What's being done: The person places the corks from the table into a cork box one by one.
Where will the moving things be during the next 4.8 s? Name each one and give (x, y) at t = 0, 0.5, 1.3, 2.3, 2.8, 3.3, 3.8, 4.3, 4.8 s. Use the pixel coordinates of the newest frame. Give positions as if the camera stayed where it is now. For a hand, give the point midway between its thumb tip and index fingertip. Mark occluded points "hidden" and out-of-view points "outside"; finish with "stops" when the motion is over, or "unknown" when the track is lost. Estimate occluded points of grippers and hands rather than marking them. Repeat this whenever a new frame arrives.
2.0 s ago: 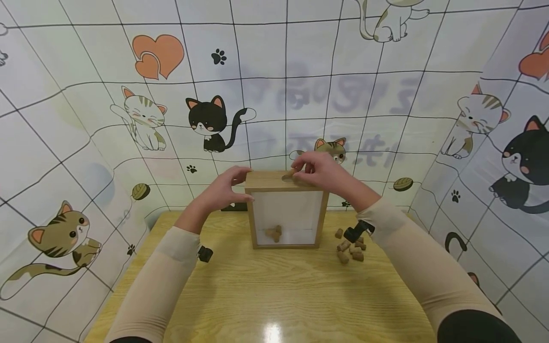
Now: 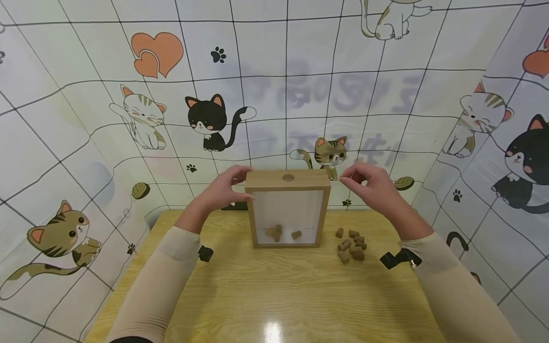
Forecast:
brown cork: (358, 255) (358, 255) (358, 255) (358, 255) (358, 256) (358, 254) (360, 248) (361, 236) (358, 217)
right hand: (345, 180) (357, 205) (363, 246) (362, 257) (362, 259) (362, 257) (363, 249) (364, 235) (362, 218)

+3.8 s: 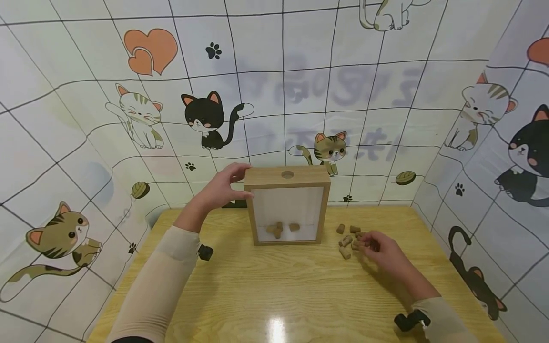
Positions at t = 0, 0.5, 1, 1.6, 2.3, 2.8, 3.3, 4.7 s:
brown cork: (360, 245) (361, 233) (358, 214) (352, 200) (343, 183) (335, 173) (328, 168) (292, 171)
right hand: (364, 245) (365, 231) (363, 215) (358, 201) (351, 184) (343, 173) (337, 168) (304, 168)

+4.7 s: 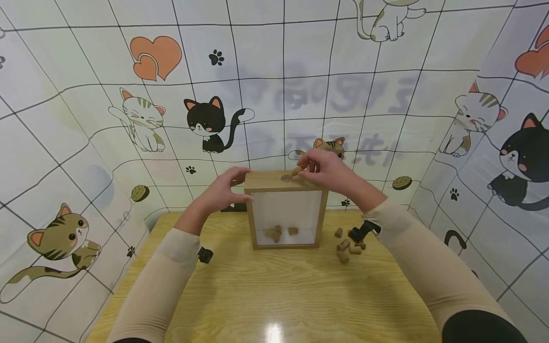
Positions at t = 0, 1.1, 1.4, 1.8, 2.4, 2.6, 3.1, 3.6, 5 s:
brown cork: (295, 171) (286, 177) (292, 233) stops
right hand: (303, 171) (290, 174) (293, 174) (304, 172) (341, 179) (347, 185) (352, 206) (348, 235) (344, 258)

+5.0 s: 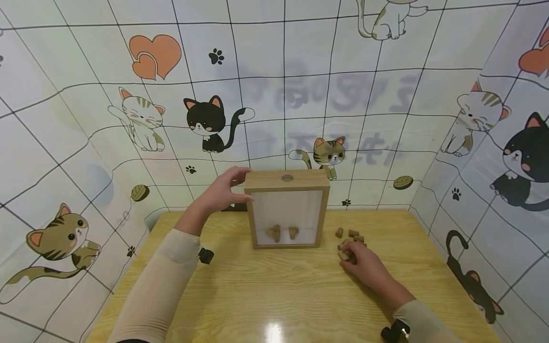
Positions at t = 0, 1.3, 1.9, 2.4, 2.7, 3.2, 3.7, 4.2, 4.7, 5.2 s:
pale tan cork: (343, 255) (345, 236) (349, 216) (350, 207) (351, 205) (348, 194) (336, 177) (319, 171) (300, 170) (291, 173)
right hand: (345, 258) (349, 238) (353, 218) (354, 209) (355, 206) (351, 193) (340, 177) (322, 170) (306, 171) (297, 172)

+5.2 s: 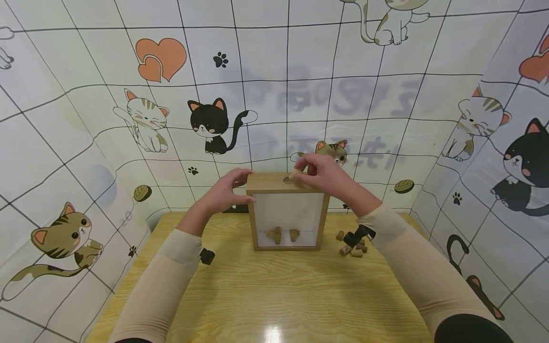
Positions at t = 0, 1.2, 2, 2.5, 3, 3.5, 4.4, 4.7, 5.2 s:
pale tan cork: (293, 175) (286, 234) stops
light tan cork: (356, 253) (356, 253) (356, 253) (356, 253) (356, 253) (357, 252) (357, 254) (359, 250) (357, 242)
right hand: (299, 174) (308, 177) (364, 210) (362, 238) (361, 251) (361, 253) (362, 257) (363, 253) (361, 244)

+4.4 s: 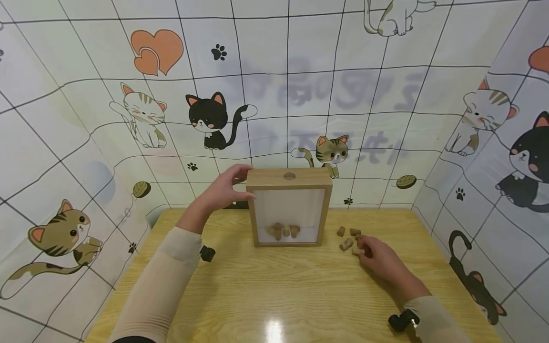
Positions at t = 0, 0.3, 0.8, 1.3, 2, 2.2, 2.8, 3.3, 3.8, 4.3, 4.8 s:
light tan cork: (359, 252) (361, 247) (359, 240) (355, 230) (349, 218) (349, 211) (344, 191) (332, 181) (315, 173) (300, 172) (293, 173)
right hand: (363, 253) (364, 250) (362, 241) (358, 231) (355, 220) (356, 213) (353, 193) (341, 182) (320, 171) (303, 170) (297, 170)

